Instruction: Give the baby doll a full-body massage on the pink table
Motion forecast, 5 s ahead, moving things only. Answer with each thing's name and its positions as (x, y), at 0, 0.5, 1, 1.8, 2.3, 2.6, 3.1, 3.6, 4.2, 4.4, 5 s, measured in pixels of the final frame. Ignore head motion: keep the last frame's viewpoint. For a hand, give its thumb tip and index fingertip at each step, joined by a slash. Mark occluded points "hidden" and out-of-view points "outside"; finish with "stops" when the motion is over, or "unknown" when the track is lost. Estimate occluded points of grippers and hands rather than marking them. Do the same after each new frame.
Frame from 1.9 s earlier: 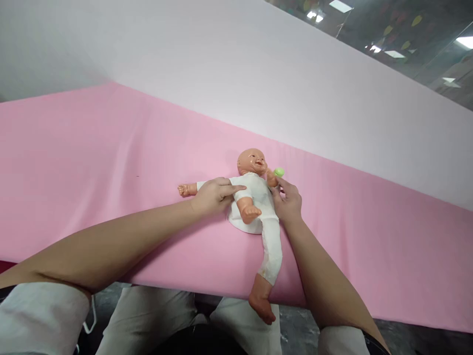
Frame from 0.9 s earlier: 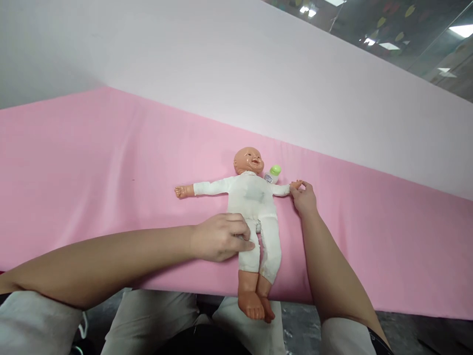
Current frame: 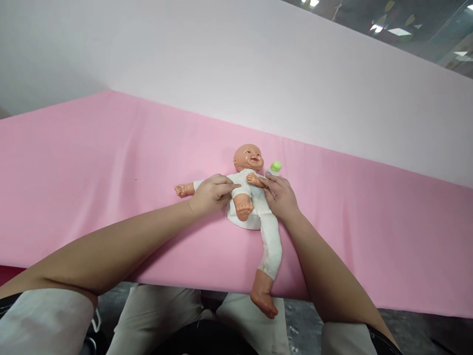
baby doll in white outfit: (253, 202) (253, 201) (253, 201) (254, 201) (253, 200) (253, 201) (252, 201) (253, 200) (252, 202) (250, 201) (236, 194)
left hand: (231, 190)/(241, 188) (235, 216)/(251, 216) (240, 243)/(253, 247) (232, 197)/(243, 196) (241, 243)/(252, 247) (239, 235)/(253, 237) (228, 193)/(239, 190) (241, 239)/(251, 240) (240, 248)/(246, 248) (242, 213)/(240, 213) (227, 184)/(220, 173)
right hand: (267, 188)/(259, 179) (295, 178)/(306, 171) (292, 182)/(302, 177) (266, 187)/(269, 176) (292, 181)/(299, 179) (288, 179)/(298, 175) (263, 189)/(258, 178) (295, 177)/(302, 173) (284, 191)/(287, 180) (273, 198)/(264, 186) (250, 225)/(245, 189)

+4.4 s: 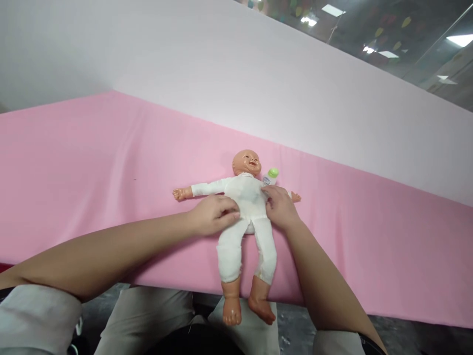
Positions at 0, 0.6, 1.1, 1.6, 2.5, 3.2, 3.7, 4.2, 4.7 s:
baby doll in white outfit: (247, 205) (234, 198) stops
left hand: (239, 216)/(237, 216) (225, 188)/(219, 177) (226, 196)/(210, 164) (224, 196)/(227, 176) (213, 176)/(201, 153) (212, 169)/(194, 143) (231, 200)/(240, 182) (214, 169)/(211, 163) (199, 157)/(200, 160)
right hand: (269, 203)/(262, 190) (246, 228)/(243, 193) (223, 254)/(207, 252) (256, 206)/(250, 196) (223, 279)/(224, 253) (228, 289)/(215, 276) (234, 223)/(236, 204) (220, 286)/(223, 247) (211, 310)/(218, 272)

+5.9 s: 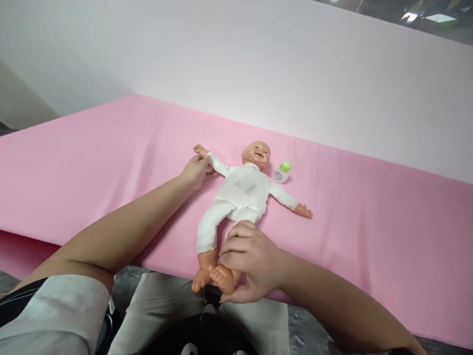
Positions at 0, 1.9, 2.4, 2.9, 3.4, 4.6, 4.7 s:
left hand: (213, 154)/(211, 157) (216, 155)/(210, 149) (240, 183)/(247, 173) (226, 164)/(225, 157) (212, 154)/(209, 156) (220, 162)/(218, 157) (214, 159)/(211, 158)
right hand: (220, 300)/(225, 267) (222, 276)/(214, 262) (249, 206)/(251, 188) (237, 240)/(234, 224) (226, 266)/(213, 259) (232, 256)/(232, 239) (226, 271)/(226, 259)

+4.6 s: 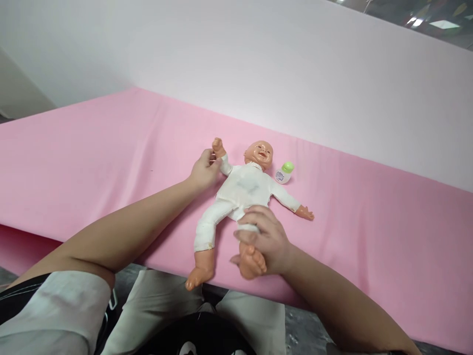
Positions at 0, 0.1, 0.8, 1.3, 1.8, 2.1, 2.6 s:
left hand: (221, 160)/(220, 156) (215, 157)/(212, 156) (235, 176)/(237, 165) (236, 177)/(242, 167) (215, 156)/(212, 155) (203, 151)/(198, 148) (208, 158)/(208, 153)
right hand: (233, 256)/(234, 239) (226, 271)/(227, 259) (238, 243)/(241, 229) (243, 222)/(251, 199) (224, 298)/(224, 272) (224, 292)/(227, 270) (222, 295)/(225, 261)

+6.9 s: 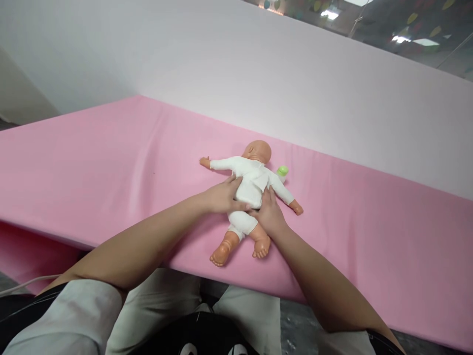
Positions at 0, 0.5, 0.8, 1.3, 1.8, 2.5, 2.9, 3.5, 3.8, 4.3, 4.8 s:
baby doll in white outfit: (250, 191) (249, 191) (249, 191) (248, 192) (248, 190) (246, 195) (247, 196) (246, 196) (244, 200) stops
left hand: (251, 203)/(250, 181) (230, 213)/(243, 174) (229, 215)/(243, 175) (256, 202)/(258, 181) (246, 195)/(246, 190) (247, 208)/(241, 210) (245, 204)/(244, 208) (248, 203)/(251, 202) (251, 195)/(240, 204) (248, 197)/(249, 196) (248, 198)/(253, 187)

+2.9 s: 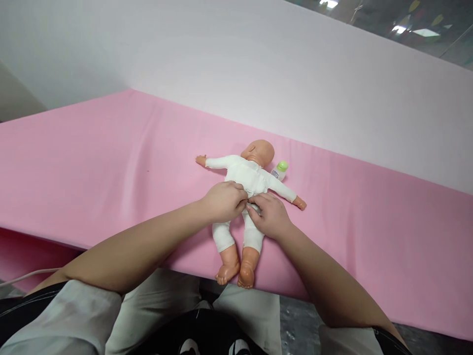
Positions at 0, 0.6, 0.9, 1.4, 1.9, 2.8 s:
left hand: (243, 202)/(242, 205) (246, 200)/(249, 200) (249, 192)/(238, 202) (246, 195)/(248, 194) (246, 195)/(251, 184) (245, 197)/(252, 181)
right hand: (248, 207)/(247, 207) (251, 203)/(247, 196) (253, 201)/(246, 203) (251, 200)/(246, 193) (252, 199)/(251, 184) (250, 201)/(251, 182)

